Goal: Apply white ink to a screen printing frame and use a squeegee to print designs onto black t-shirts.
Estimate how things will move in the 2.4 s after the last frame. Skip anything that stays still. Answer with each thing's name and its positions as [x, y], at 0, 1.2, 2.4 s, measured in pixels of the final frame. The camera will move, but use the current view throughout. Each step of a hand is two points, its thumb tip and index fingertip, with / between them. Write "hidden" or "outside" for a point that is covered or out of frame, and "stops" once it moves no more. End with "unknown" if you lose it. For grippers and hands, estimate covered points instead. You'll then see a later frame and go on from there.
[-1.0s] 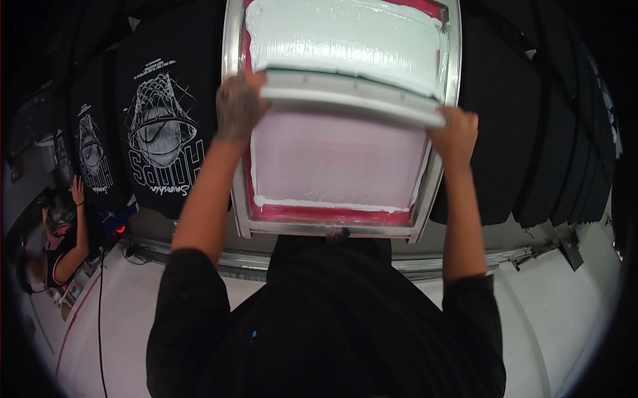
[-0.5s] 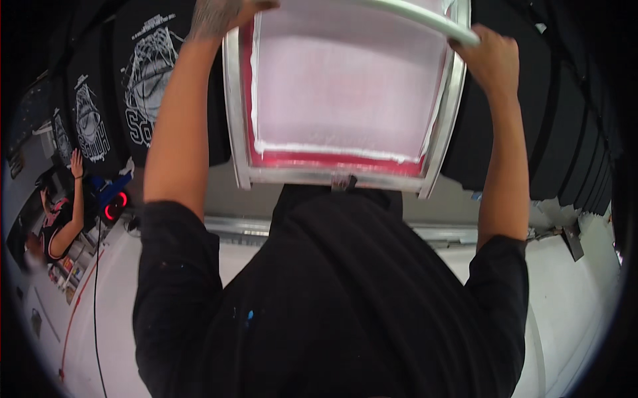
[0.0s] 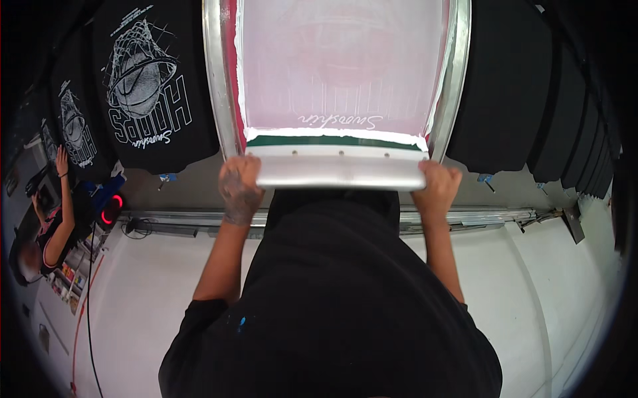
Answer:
aluminum squeegee with green blade: [341, 169] outside [329, 155]
aluminum screen printing frame: [339, 48] [339, 48] [343, 33]
right hand: [419, 171]/[423, 164] outside [386, 167]/[374, 151]

